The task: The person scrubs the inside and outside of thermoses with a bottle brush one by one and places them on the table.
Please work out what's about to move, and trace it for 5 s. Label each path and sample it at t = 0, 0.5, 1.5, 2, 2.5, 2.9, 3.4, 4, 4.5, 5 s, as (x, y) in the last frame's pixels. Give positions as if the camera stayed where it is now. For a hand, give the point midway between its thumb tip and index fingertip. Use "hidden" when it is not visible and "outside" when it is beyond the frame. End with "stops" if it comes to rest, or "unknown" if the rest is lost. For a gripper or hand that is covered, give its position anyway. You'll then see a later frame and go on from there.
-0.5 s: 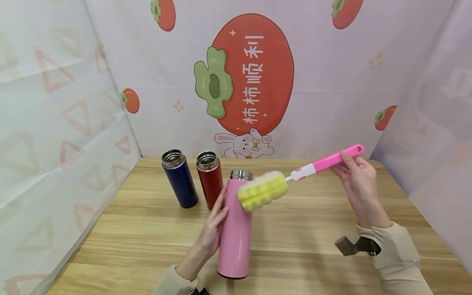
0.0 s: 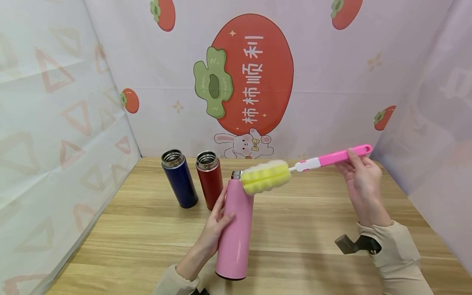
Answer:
yellow sponge bottle brush with pink handle: (305, 166) (314, 163) (302, 184) (296, 211) (294, 216) (299, 192) (304, 175) (309, 167) (315, 163) (311, 163)
right hand: (350, 151) (361, 150) (346, 160) (332, 172) (327, 176) (339, 162) (348, 155) (355, 152) (361, 152) (357, 151)

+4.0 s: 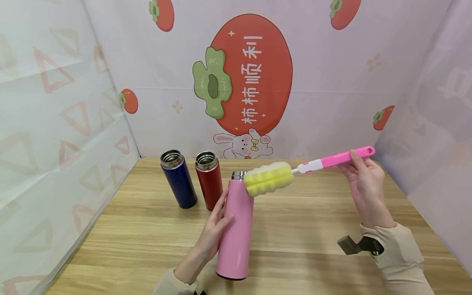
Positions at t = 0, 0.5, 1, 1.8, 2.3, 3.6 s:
yellow sponge bottle brush with pink handle: (308, 167) (314, 163) (310, 163) (296, 196) (292, 217) (297, 188)
right hand: (354, 152) (360, 152) (356, 151) (335, 166) (324, 176) (337, 157)

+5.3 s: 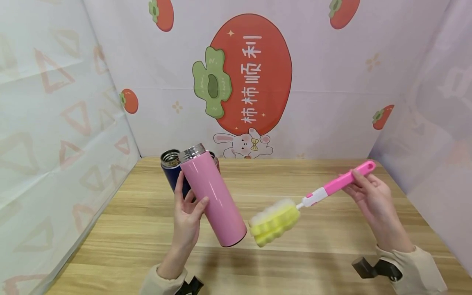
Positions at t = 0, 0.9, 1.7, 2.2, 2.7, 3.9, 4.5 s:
yellow sponge bottle brush with pink handle: (311, 199) (300, 204) (273, 215) (279, 219) (292, 209) (269, 222) (300, 216)
left hand: (194, 186) (188, 186) (192, 185) (190, 186) (188, 188) (192, 188) (204, 189)
right hand: (356, 173) (338, 181) (310, 191) (318, 193) (331, 187) (306, 196) (342, 198)

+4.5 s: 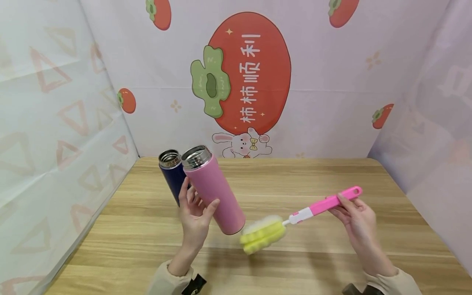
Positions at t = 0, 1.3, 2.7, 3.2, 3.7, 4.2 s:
pink thermos: (214, 191) (245, 177) (244, 185) stops
yellow sponge bottle brush with pink handle: (299, 216) (331, 218) (293, 224) (277, 223) (278, 225) (280, 228)
left hand: (202, 189) (243, 170) (241, 181) (240, 182) (229, 198) (211, 217)
right hand: (342, 198) (375, 204) (331, 206) (313, 210) (314, 210) (315, 218)

